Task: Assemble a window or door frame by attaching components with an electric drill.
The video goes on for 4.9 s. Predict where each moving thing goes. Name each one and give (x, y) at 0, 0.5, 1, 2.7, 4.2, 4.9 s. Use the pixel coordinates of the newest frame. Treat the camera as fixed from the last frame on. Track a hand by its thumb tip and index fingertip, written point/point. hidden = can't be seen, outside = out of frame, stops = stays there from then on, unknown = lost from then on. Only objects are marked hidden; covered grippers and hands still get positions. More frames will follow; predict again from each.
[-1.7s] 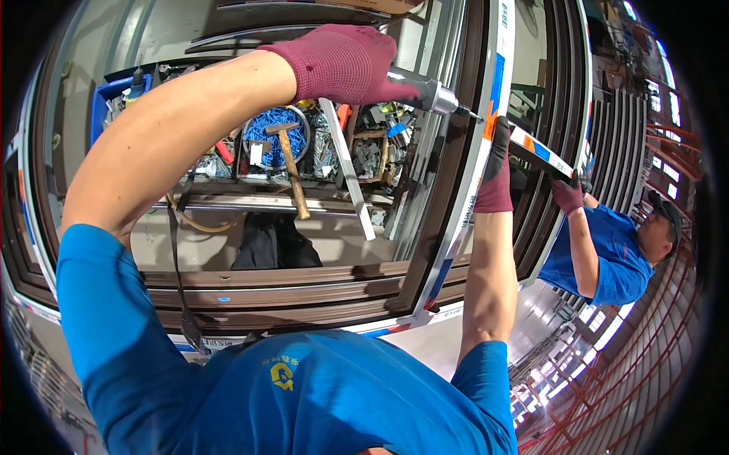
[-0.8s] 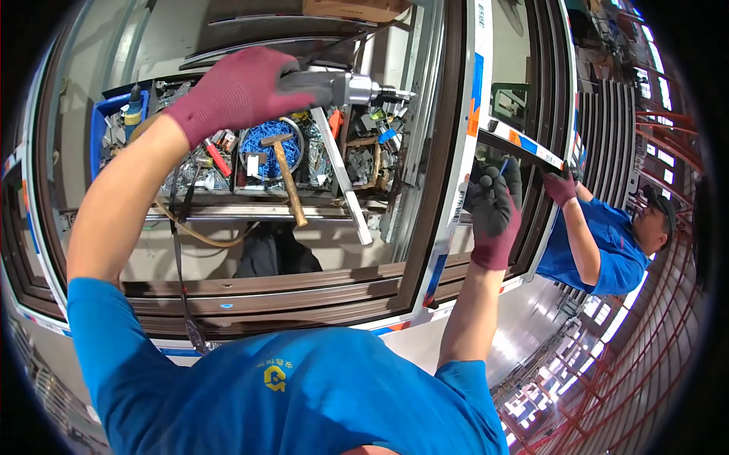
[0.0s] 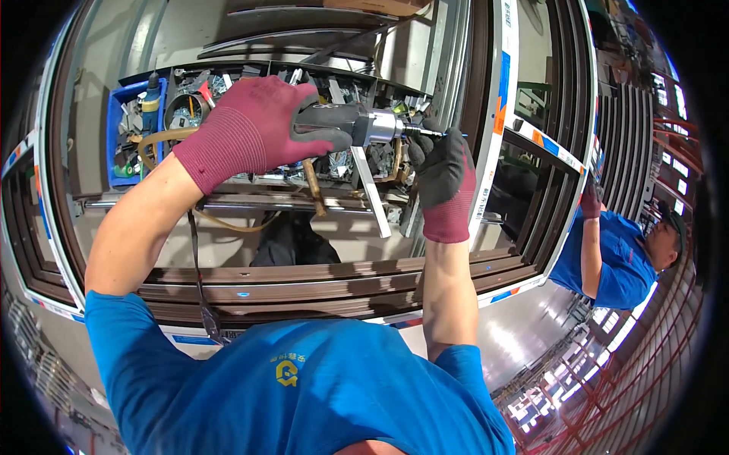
grey and silver power drill: (353, 123) (365, 110) (394, 89) (418, 80) (210, 151) (215, 155)
blue-tipped screw: (456, 134) (454, 119) (455, 101) hidden hidden hidden
left hand: (326, 149)/(305, 95) (346, 133)/(318, 87) (369, 101)/(338, 69) (400, 89)/(367, 70) (212, 160)/(195, 159) (221, 303)/(200, 266)
right hand: (461, 133)/(440, 122) (454, 119)/(439, 117) (456, 98)/(439, 93) (451, 193)/(478, 169) (587, 57)/(611, 53) (554, 69)/(544, 77)

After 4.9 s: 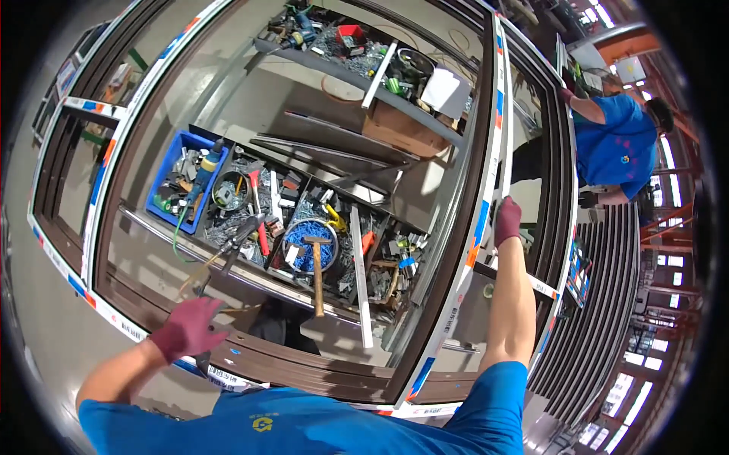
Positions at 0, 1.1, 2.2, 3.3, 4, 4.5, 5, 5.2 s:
large brown window frame with taped crossbars: (467, 250) (467, 250) (239, 286) (210, 213) (100, 222) (34, 172) hidden hidden
pair of long white profile strips: (507, 142) (327, 154) (312, 144) (312, 144) (312, 144) (312, 144) hidden hidden
left hand: (228, 333)/(221, 301) (213, 389)/(202, 379) outside/(178, 451) (126, 421)/(122, 411) (73, 379)/(90, 363) (29, 327)/(38, 318) unknown
right hand: (511, 199)/(504, 208) (271, 320)/(280, 303) (260, 447)/(250, 426) (227, 430)/(215, 402) (200, 439)/(193, 422) (111, 388)/(109, 381) (18, 277)/(18, 274) unknown

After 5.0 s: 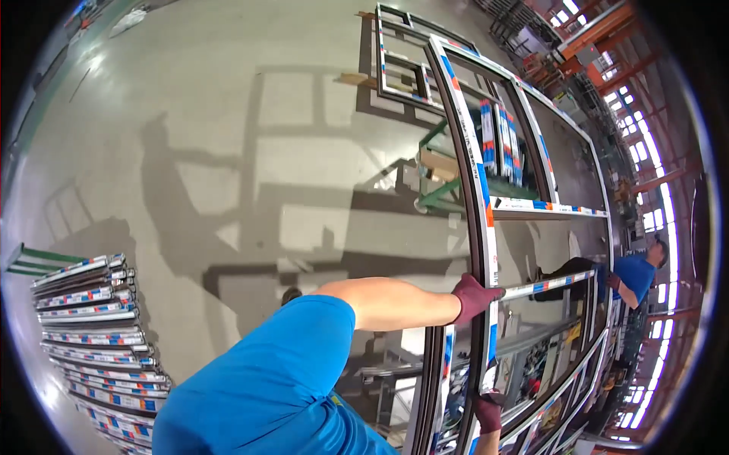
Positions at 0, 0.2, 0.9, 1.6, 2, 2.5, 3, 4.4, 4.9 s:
large brown window frame with taped crossbars: (552, 273) (554, 204) (476, 36) (447, 1) outside (420, 9) (410, 22) (420, 88) (420, 88)
left hand: (502, 296)/(484, 289) (494, 186)/(486, 189) (430, 14)/(428, 20) outside outside (391, 6)/(389, 7) (385, 17)/(381, 18) outside (390, 7)/(390, 8)
right hand: (468, 404)/(472, 405) (483, 316)/(488, 319) (434, 47)/(436, 48) (411, 1)/(412, 1) (404, 2)/(405, 3) (391, 9)/(393, 10) (381, 23)/(385, 23) outside/(380, 0) outside

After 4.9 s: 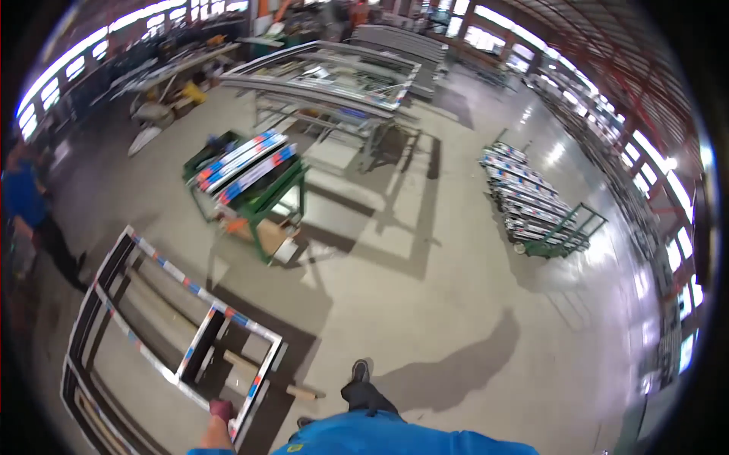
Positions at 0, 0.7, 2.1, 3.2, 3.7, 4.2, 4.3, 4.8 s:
short white profile strip: hidden hidden hidden (377, 66) (378, 59) (395, 55) (397, 55) (400, 52)
left hand: (230, 405)/(230, 406) (406, 203)/(406, 204) (423, 75)/(421, 74) (392, 63)/(389, 62) (393, 60)/(388, 60) (394, 56)/(391, 56) (395, 55)/(394, 56) (399, 54)/(398, 55)
right hand: (439, 419)/(438, 417) (463, 210)/(463, 214) (448, 101)/(447, 102) (379, 65)/(378, 66) (382, 59)/(381, 60) (397, 54)/(395, 54) stops

